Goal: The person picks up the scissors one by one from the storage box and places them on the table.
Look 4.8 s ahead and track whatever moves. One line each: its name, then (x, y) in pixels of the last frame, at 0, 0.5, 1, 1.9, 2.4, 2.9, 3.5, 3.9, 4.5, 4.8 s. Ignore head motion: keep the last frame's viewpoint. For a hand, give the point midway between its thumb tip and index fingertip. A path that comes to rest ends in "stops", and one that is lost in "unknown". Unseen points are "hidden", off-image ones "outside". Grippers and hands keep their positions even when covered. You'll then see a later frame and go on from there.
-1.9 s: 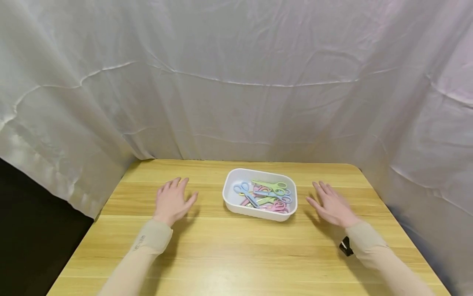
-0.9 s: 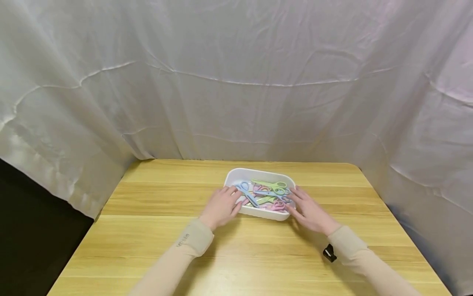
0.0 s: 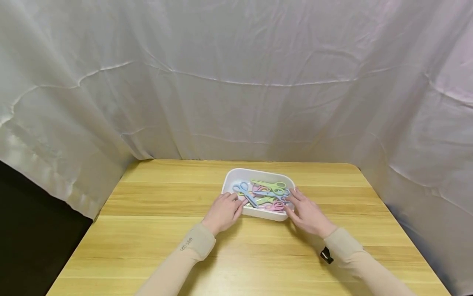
white plastic storage box: (259, 195) (258, 196) (256, 197) (247, 199) (241, 199) (237, 199) (233, 200) stops
left hand: (244, 205) (241, 207) (236, 208) (223, 203) (216, 196) (210, 191) (203, 180) (203, 186) (206, 190) (208, 191)
right hand: (285, 202) (284, 204) (281, 206) (273, 215) (264, 220) (255, 226) (244, 236) stops

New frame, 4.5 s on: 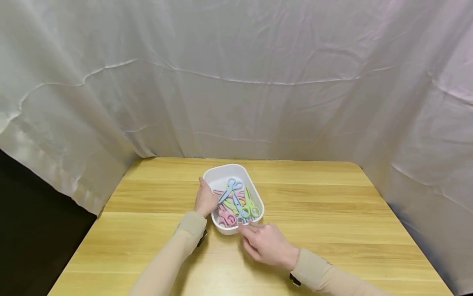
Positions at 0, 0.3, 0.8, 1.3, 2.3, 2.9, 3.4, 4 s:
white plastic storage box: (234, 199) (234, 200) (234, 202) (230, 204) (228, 206) stops
right hand: (242, 236) (243, 235) (238, 230) (233, 226) (226, 231) (227, 223) (228, 209) (226, 189)

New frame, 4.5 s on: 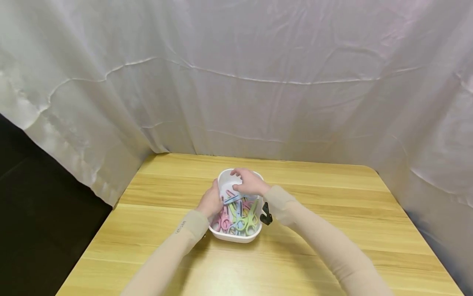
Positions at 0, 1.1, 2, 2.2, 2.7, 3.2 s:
right hand: (233, 181) (236, 191) (239, 199) stops

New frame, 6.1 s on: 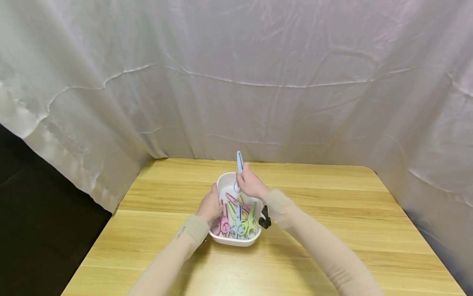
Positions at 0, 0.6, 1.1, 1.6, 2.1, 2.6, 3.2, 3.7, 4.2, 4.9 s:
light blue scissors: (240, 171) (252, 170) (263, 170) (273, 173) (281, 177) (285, 186) (287, 191) (284, 192) (282, 191) (279, 192)
right hand: (239, 172) (249, 170) (261, 169) (270, 172) (278, 177) (283, 185) (285, 191) (282, 192) stops

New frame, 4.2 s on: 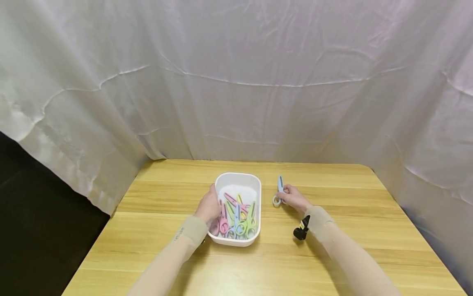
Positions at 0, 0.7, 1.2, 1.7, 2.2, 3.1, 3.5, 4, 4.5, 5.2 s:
right hand: (279, 193) (278, 193) (277, 195) (276, 197) (278, 199) (278, 204) (279, 202) (279, 200) (278, 199) (283, 188)

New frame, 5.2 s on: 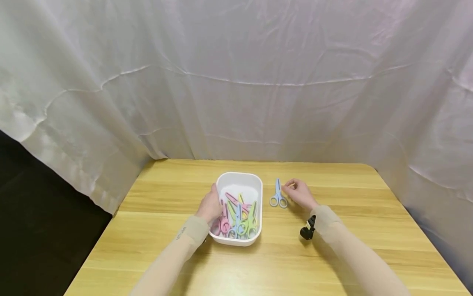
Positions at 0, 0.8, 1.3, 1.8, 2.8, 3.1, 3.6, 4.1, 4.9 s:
right hand: (285, 187) (249, 181) (233, 190) (230, 195) (235, 202) (235, 205) (234, 206) (235, 204) (239, 207)

